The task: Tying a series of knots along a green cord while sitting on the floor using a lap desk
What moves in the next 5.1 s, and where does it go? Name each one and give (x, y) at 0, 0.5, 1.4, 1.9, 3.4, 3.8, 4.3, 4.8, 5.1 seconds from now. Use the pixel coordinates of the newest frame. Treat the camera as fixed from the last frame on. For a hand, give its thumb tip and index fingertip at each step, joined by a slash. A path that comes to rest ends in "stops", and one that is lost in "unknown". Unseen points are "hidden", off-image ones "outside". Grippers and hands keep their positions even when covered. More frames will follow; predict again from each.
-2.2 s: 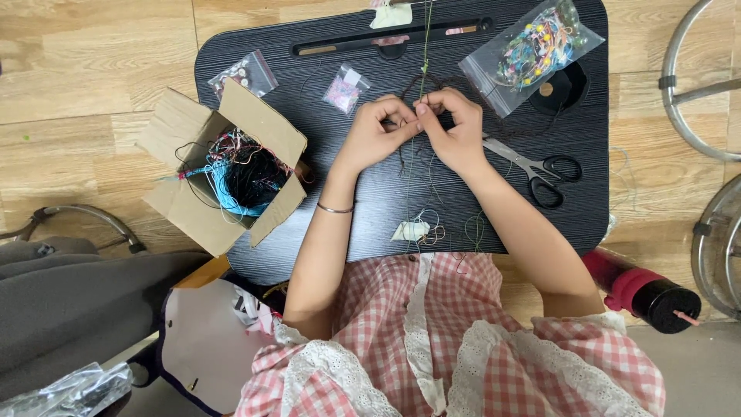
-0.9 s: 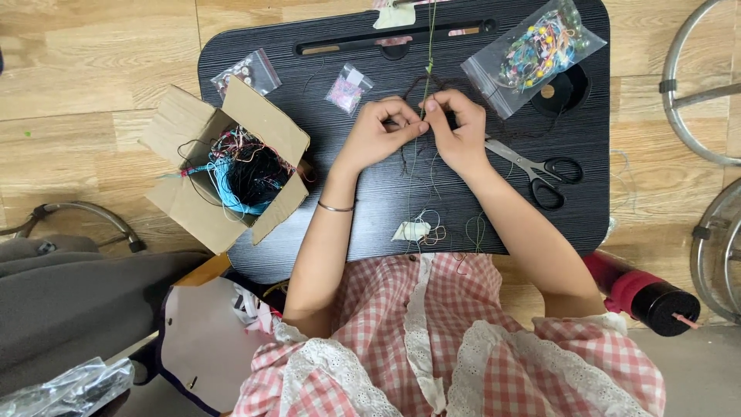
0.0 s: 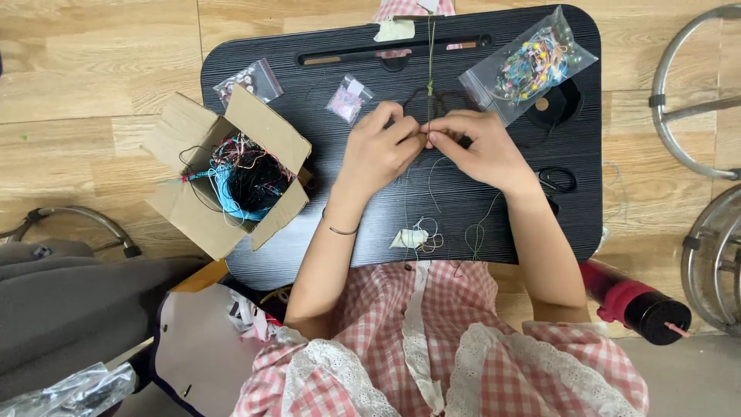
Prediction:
knotted green cord: (428, 111) (426, 113) (437, 108) (451, 113) (442, 106) (432, 114) (429, 115) (433, 106) (433, 103)
dark brown cord: (415, 97) (416, 97) (420, 94) (433, 96) (454, 113) (450, 114) (421, 99) (427, 97) (427, 94)
left hand: (425, 131)/(417, 141) (427, 130)/(416, 143) (426, 130)/(412, 141) (426, 131)/(413, 140) (427, 133)/(415, 139) (435, 152)/(424, 154) (428, 152)/(423, 151) (428, 118)/(433, 105) (426, 119)/(432, 117)
right hand: (433, 134)/(421, 131) (428, 136)/(420, 132) (446, 114)/(443, 123) (478, 128)/(494, 152) (550, 94)/(577, 65) (632, 98)/(608, 101) (438, 112)/(430, 111) (441, 107)/(436, 103) (446, 89)/(440, 86)

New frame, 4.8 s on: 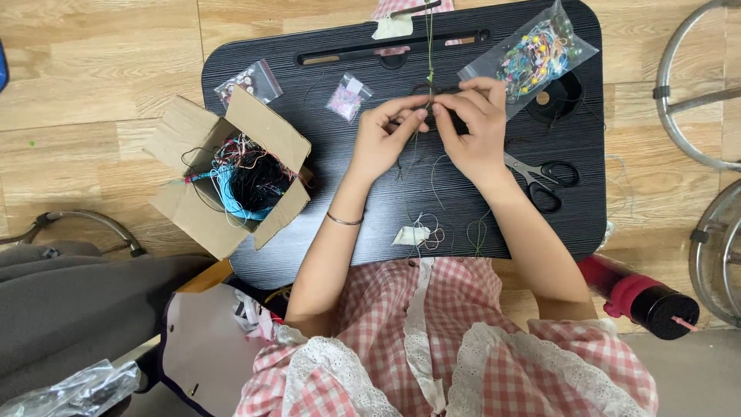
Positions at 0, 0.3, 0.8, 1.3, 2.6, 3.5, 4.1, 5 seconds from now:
knotted green cord: (430, 102) (429, 99) (428, 100) (422, 107) (414, 94) stops
left hand: (425, 113)/(430, 101) (423, 115)/(429, 113) (420, 115)/(425, 117) (420, 131)/(429, 127) (414, 104)/(415, 93) (413, 105)/(413, 96) stops
right hand: (437, 102)/(433, 99) (442, 84)/(436, 81) (455, 59)/(444, 62) (433, 104)/(427, 104) (433, 97)/(421, 102) (431, 100)/(429, 102) (426, 105)/(427, 108) (441, 97)/(437, 96)

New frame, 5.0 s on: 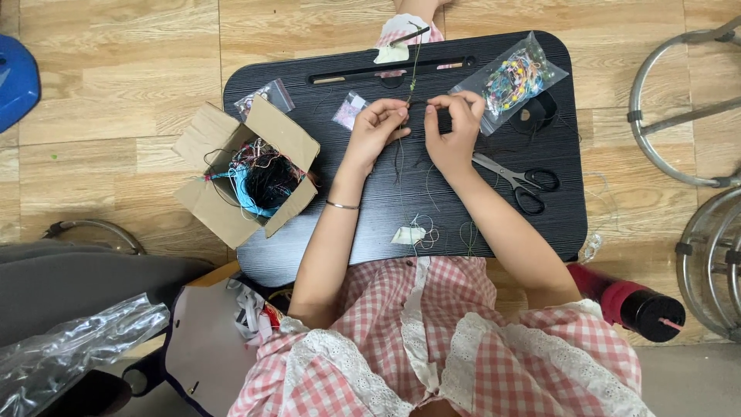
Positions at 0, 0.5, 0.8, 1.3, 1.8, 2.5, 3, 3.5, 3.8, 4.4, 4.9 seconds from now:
knotted green cord: (409, 102) (409, 103) (408, 104) (411, 110) (414, 115) (407, 107) (405, 106) (408, 107) (418, 116) (419, 115) (415, 106)
dark brown cord: (418, 104) (408, 109) (407, 107) (406, 133) (397, 143) (397, 126) (406, 121) (408, 111) (396, 102) (410, 117) (423, 108)
left hand: (404, 112)/(407, 105) (406, 112)/(407, 106) (405, 115)/(406, 111) (408, 121)/(410, 115) (403, 119)/(407, 116) (405, 109)/(412, 108) (400, 108)/(409, 109) (408, 117)/(414, 126) (419, 126)/(425, 138) (413, 125)/(413, 126) (405, 116)/(412, 117)
right hand: (432, 103)/(429, 103) (417, 106)/(413, 107) (411, 107)/(410, 107) (411, 116)/(413, 114) (420, 113)/(418, 122) (408, 118)/(411, 125) (426, 109)/(421, 108) (421, 103)/(417, 103) (436, 102)/(431, 106) (425, 119)/(418, 116) (510, 162)/(509, 179)

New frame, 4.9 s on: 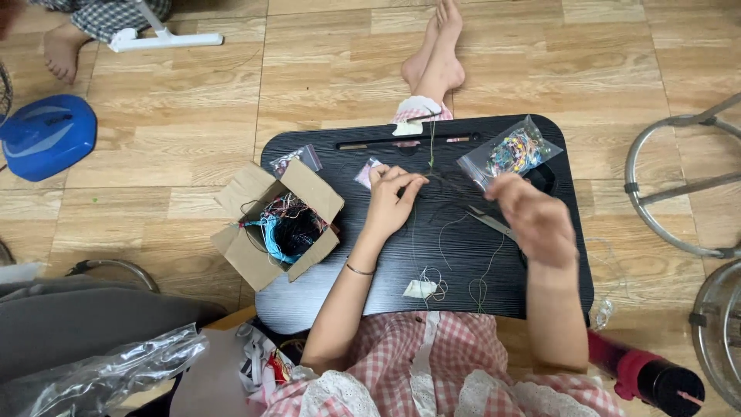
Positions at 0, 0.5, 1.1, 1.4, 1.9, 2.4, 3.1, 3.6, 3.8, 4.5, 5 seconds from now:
knotted green cord: (430, 173) (443, 224) (435, 198) (434, 195) (429, 150) (419, 156) (418, 153) (425, 155) (429, 156) (429, 158) (424, 139)
left hand: (421, 181)/(426, 181) (435, 192)/(437, 196) (408, 173)/(413, 183) (396, 171)/(402, 179) (392, 175)/(396, 187) (406, 191)/(408, 200) (408, 190)/(408, 200) (412, 188)/(411, 200) (412, 188)/(412, 200) (420, 192)/(421, 205) (428, 129)/(405, 122)
right hand: (514, 224)/(513, 239) (557, 399)/(534, 394) (471, 240)/(466, 238) (437, 206)/(440, 209) (481, 121)/(487, 114) (440, 95)/(439, 100) (431, 93)/(432, 98) (436, 95)/(437, 97) (432, 98)/(435, 96) (424, 102)/(428, 97) (426, 111)/(429, 107)

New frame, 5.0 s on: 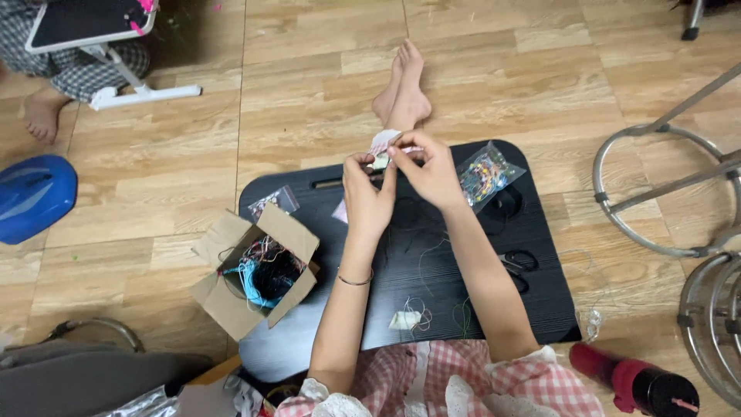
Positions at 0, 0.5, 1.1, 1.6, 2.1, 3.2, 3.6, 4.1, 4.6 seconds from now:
knotted green cord: (390, 174) (395, 178) (391, 175) (386, 182) (387, 198) stops
dark brown cord: (405, 218) (405, 218) (405, 218) (405, 218) (388, 221) (385, 223) (391, 221) stops
left hand: (393, 164)/(371, 159) (395, 154)/(394, 152) (394, 161)/(395, 161) (387, 172)/(392, 169) (386, 206)/(396, 197) (392, 209)/(396, 205) (390, 210)/(395, 208) (388, 211)/(392, 207) (391, 217)/(396, 204)
right hand: (389, 148)/(391, 144) (400, 139)/(399, 136) (401, 144)/(402, 141) (394, 153)/(394, 150) (397, 205)/(395, 197) (399, 207)/(398, 205) (406, 202)/(405, 200) stops

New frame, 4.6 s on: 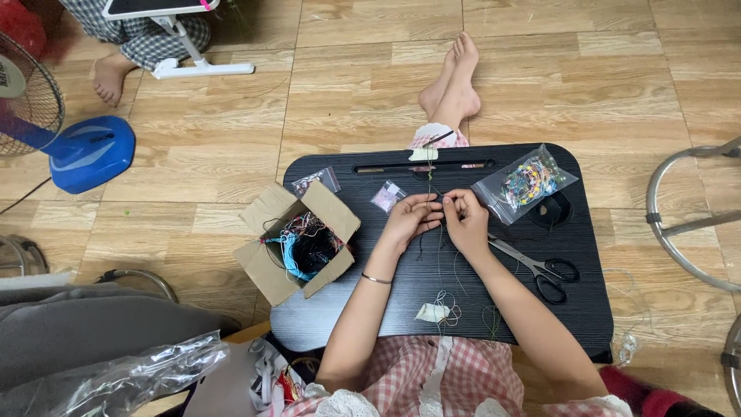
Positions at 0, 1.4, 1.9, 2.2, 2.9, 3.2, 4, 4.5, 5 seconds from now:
knotted green cord: (430, 190) (426, 192) (427, 191) (427, 191) (428, 190) (437, 189) (442, 205) (438, 199) (436, 190)
left hand: (430, 209)/(436, 197) (426, 201)/(435, 196) (426, 201)/(435, 196) (427, 201)/(435, 197) (428, 201)/(435, 198) (436, 209)/(440, 208) (480, 381)/(455, 377) (440, 200)/(442, 191) (440, 204)/(441, 195)
right hand: (448, 199)/(446, 196) (444, 202)/(441, 198) (443, 202)/(441, 198) (444, 202)/(442, 199) (442, 204)/(440, 202) (437, 199)/(440, 190) (446, 227)/(439, 233) (440, 234)/(443, 234) (437, 187)/(437, 178)

